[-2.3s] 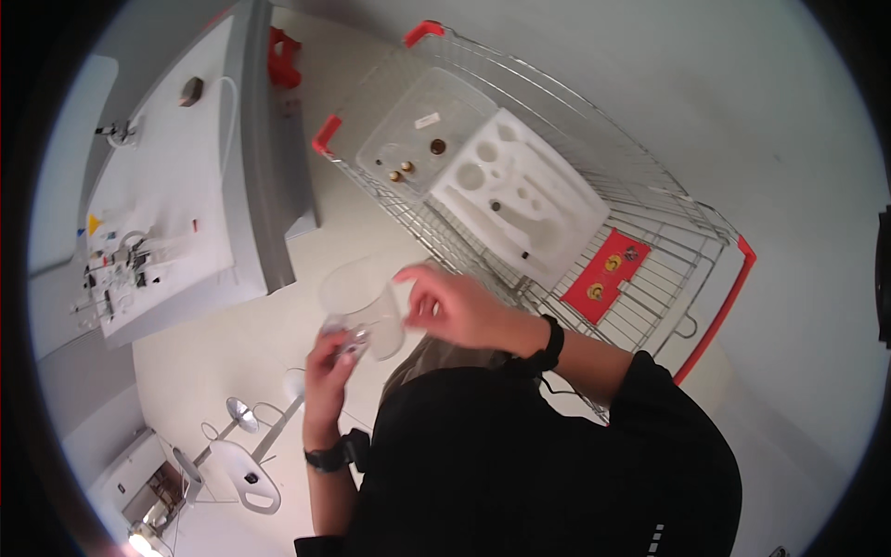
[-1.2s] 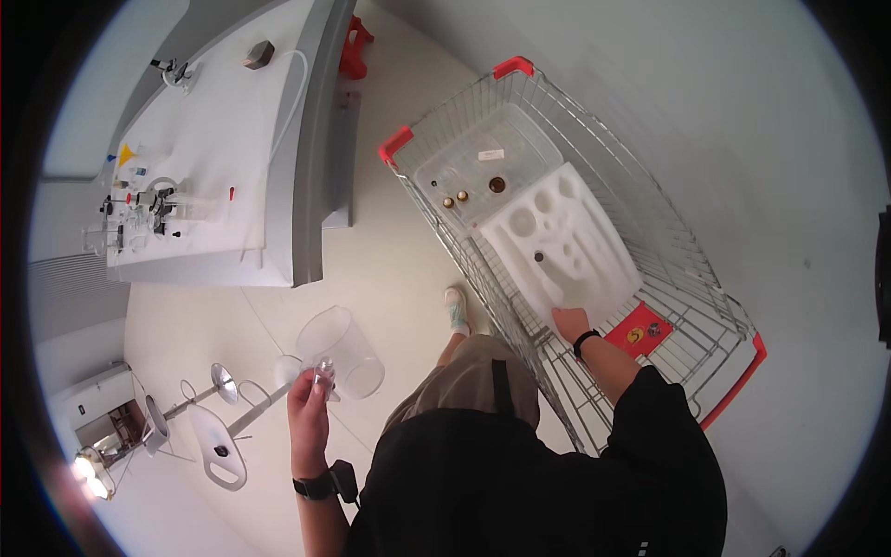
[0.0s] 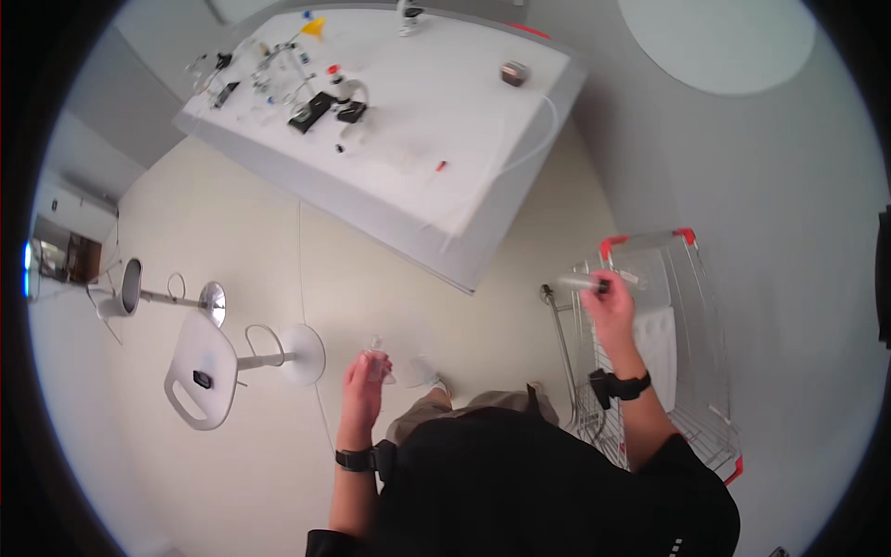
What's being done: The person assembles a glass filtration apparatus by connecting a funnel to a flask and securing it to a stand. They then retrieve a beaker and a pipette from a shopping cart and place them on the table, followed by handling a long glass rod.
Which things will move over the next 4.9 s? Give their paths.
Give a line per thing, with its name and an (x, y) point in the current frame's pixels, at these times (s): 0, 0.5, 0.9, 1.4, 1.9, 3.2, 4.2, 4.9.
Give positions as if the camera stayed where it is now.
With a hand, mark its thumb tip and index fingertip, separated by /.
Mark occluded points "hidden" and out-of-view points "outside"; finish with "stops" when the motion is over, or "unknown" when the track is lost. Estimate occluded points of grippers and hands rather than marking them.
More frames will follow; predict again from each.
clear plastic measuring beaker: (397, 358) (231, 303) (194, 228) (192, 178) (220, 155) (239, 155) (193, 185) (191, 179)
small clear glass vial: (376, 354) (217, 310) (186, 231) (188, 183) (212, 165) (225, 159) (185, 186) (186, 175)
clear dropper bottle with black top: (588, 284) (350, 194) (229, 186) (194, 175) (219, 160) (425, 96) (432, 101) (432, 101)
clear dropper bottle with black top: (340, 148) (340, 148) (340, 148) (340, 148) (340, 148) (340, 148) (305, 120) (239, 103)
left hand: (364, 360)/(382, 358) (212, 317)/(222, 315) (180, 236)/(191, 233) (186, 188)/(192, 187) (209, 175)/(214, 171) (224, 158)/(230, 164) (184, 187)/(190, 190) (184, 177)/(191, 179)
right hand: (590, 296)/(599, 278) (346, 199)/(349, 191) (226, 187)/(227, 179) (184, 181)/(189, 172) (205, 160)/(213, 154) (410, 88)/(413, 78) (303, 121)/(306, 121) (247, 98)/(240, 98)

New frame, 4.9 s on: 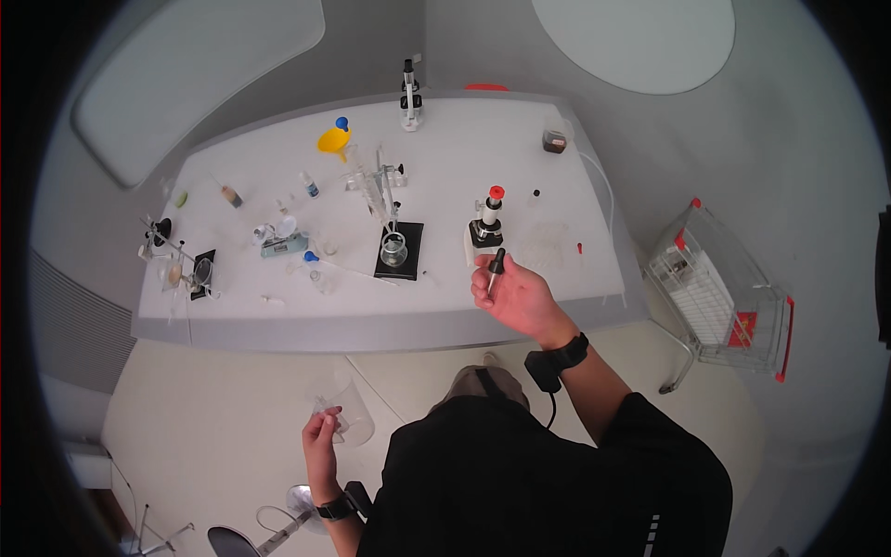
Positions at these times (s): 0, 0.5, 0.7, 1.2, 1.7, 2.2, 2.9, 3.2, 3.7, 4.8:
clear plastic measuring beaker: (343, 411) (340, 414) (346, 407) (393, 357) (401, 348) (381, 385) (422, 346) (424, 347) (418, 331) (255, 422)
small clear glass vial: (327, 411) (332, 417) (338, 412) (371, 367) (381, 370) (378, 398) (477, 331) (575, 194) (547, 217) hidden
left hand: (329, 415)/(338, 411) (335, 420)/(345, 417) (341, 415)/(350, 411) (379, 372)/(386, 370) (393, 375)/(398, 372) (398, 399)/(397, 394) (436, 375)/(420, 348) (400, 370)/(388, 354) (404, 370)/(390, 360) (258, 443)/(244, 418)
right hand: (504, 257)/(486, 261) (491, 257)/(485, 262) (495, 253)/(491, 255) (495, 259)/(494, 261) (495, 290)/(495, 287) (472, 306)/(466, 291) (491, 326)/(481, 313) (580, 198)/(574, 189) (546, 220)/(544, 213) (313, 382)/(312, 378)

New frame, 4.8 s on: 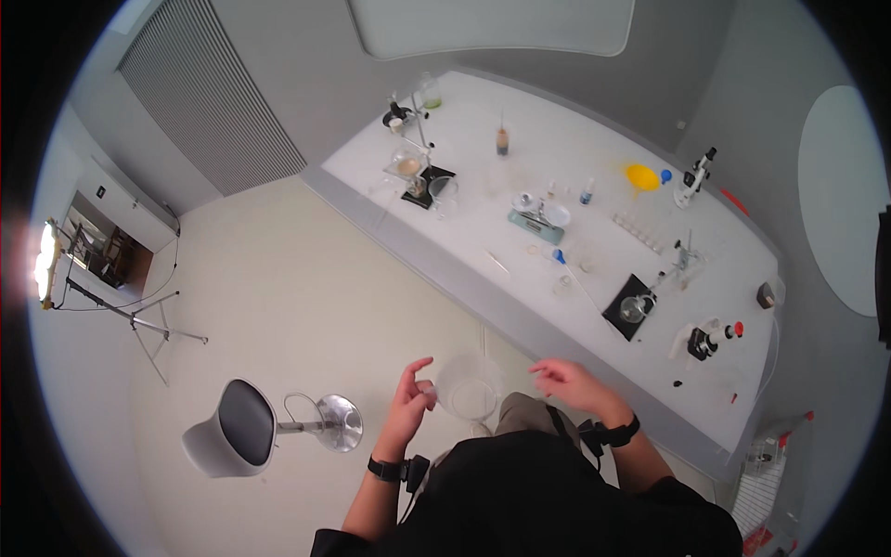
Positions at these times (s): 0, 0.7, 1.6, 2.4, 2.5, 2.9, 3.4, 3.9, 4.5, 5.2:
clear plastic measuring beaker: (468, 386) (332, 241) (370, 140) (389, 130) stops
glass thermometer with red tip: hidden (389, 219) (389, 219) (389, 219) (389, 219) (389, 219) (385, 212) (381, 205) (356, 144) (388, 132)
long clear thermometer sleeve: hidden (389, 219) (389, 219) (389, 219) (389, 219) (389, 219) (385, 212) (381, 205) (357, 141) (394, 127)
short clear sleeve cap: hidden hidden hidden hidden hidden hidden hidden hidden (344, 176) (361, 162)
left hand: (433, 393)/(432, 361) (321, 273)/(312, 259) (365, 161)/(363, 155) (382, 146)/(382, 140) (381, 144)/(380, 136) (366, 186)/(367, 186) (389, 234)/(386, 237) (378, 222)/(378, 227) (350, 158)/(353, 163) (363, 153)/(373, 163)
right hand: (540, 382)/(536, 376) (424, 246)/(433, 243) (425, 245)/(431, 251) (437, 248)/(454, 254) (437, 247)/(454, 253) (442, 245)/(462, 248) (454, 277)/(466, 277) (452, 284)/(460, 285) (368, 138)/(363, 141) (396, 119)/(393, 122)

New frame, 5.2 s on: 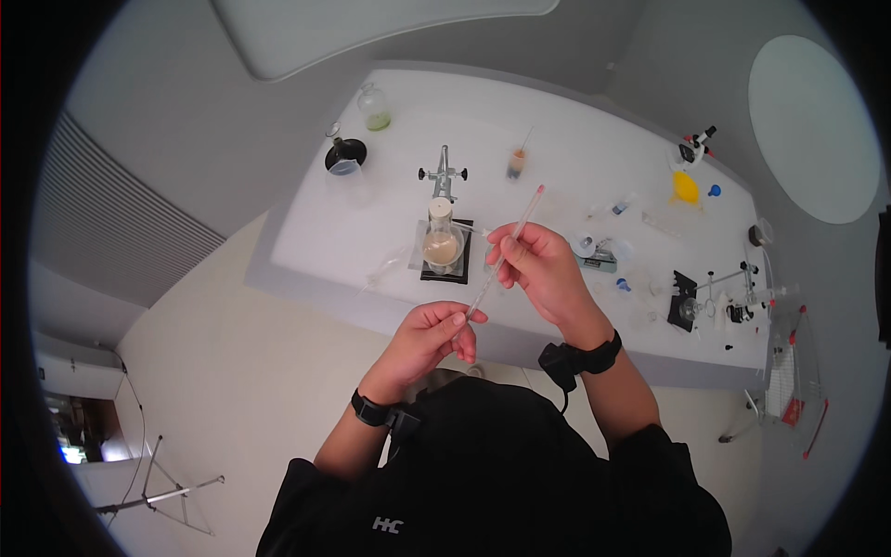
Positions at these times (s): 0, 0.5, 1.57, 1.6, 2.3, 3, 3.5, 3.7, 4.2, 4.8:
glass thermometer with red tip: (498, 265) (469, 261) (421, 212) (425, 213) (438, 217) (470, 204) (611, 213) (678, 217) (695, 214) (706, 217)
long clear thermometer sleeve: (505, 252) (475, 251) (430, 204) (434, 206) (481, 196) (617, 176) (658, 211) (711, 220) (722, 213) (735, 220)
short clear sleeve cap: (462, 327) (427, 327) (364, 264) (367, 265) (384, 257) (406, 239) (522, 249) (561, 257) (597, 247) (615, 256)
left hand: (459, 312)/(484, 319) (420, 314)/(446, 321) (349, 259)/(370, 281) (351, 259)/(372, 281) (368, 257)/(376, 275) (392, 242)/(395, 258) (518, 247)/(526, 262) (557, 258)/(567, 270) (593, 253)/(601, 259) (612, 260)/(620, 263)
right hand: (506, 238)/(491, 239) (482, 231)/(469, 233) (445, 189)/(430, 180) (455, 188)/(439, 177) (495, 184)/(481, 171) (624, 165)/(613, 150) (654, 196)/(637, 196) (708, 208)/(696, 206) (716, 206)/(707, 203) (729, 212)/(719, 206)

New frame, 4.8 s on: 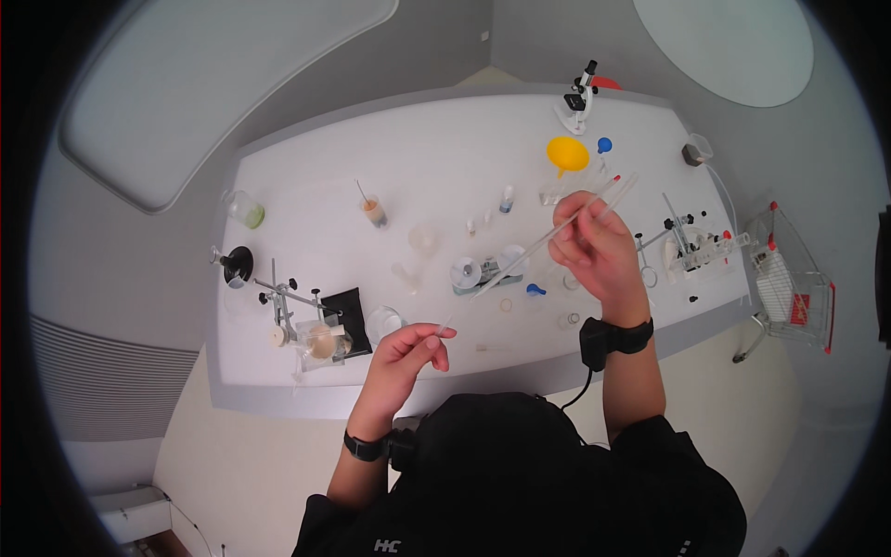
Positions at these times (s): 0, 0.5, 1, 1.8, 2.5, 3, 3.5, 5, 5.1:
glass thermometer with red tip: (547, 237) (542, 247) (487, 298) (372, 305) (264, 321) (265, 318) (260, 315) (255, 365) (268, 363)
long clear thermometer sleeve: (599, 219) (594, 225) (529, 279) (414, 295) (275, 321) (271, 313) (267, 321) (262, 350) (289, 338)
short clear sleeve cap: (440, 331) (452, 329) (426, 354) (332, 385) (260, 401) (254, 397) (253, 393) hidden hidden
left hand: (436, 340)/(451, 335) (443, 336)/(460, 330) (430, 350)/(443, 361) (326, 389)/(335, 397) (255, 406)/(262, 413) (250, 401)/(257, 406) (249, 397)/(257, 403) (256, 402)/(268, 405) (264, 400)/(275, 402)
right hand: (586, 210)/(564, 211) (571, 227)/(550, 230) (509, 271)/(492, 275) (399, 273)/(391, 278) (263, 313)/(269, 313) (263, 308)/(267, 308) (256, 306)/(264, 307) (260, 322)/(253, 339) (290, 301)/(278, 327)

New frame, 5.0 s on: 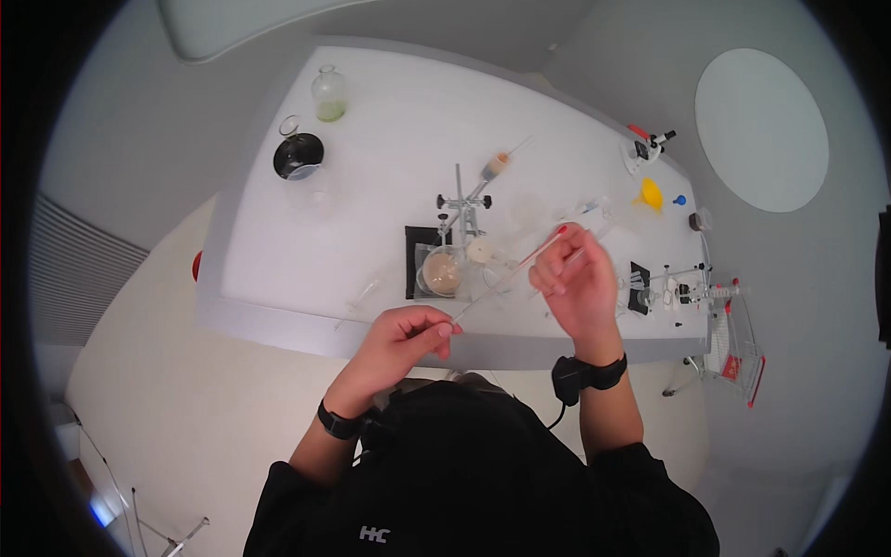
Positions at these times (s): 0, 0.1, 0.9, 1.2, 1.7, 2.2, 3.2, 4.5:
glass thermometer with red tip: (508, 277) (532, 277) (638, 315) (652, 309) (654, 301) (627, 316) (474, 292) (615, 319)
long clear thermometer sleeve: (564, 260) (605, 258) (722, 276) (734, 281) (732, 284) (672, 310) (481, 279) (628, 303)
left hand: (449, 327)/(458, 332) (468, 325)/(475, 329) (607, 343)/(610, 343) (627, 338)/(627, 340) (623, 334)/(623, 337) (576, 331)/(578, 334) (446, 356)/(463, 356) (563, 369)/(569, 363)
right hand: (584, 232)/(561, 246) (626, 228)/(609, 245) (735, 259)/(726, 274) (749, 265)/(740, 278) (738, 274)/(719, 287) (671, 311)/(662, 311) (480, 251)/(460, 236) (634, 304)/(623, 288)

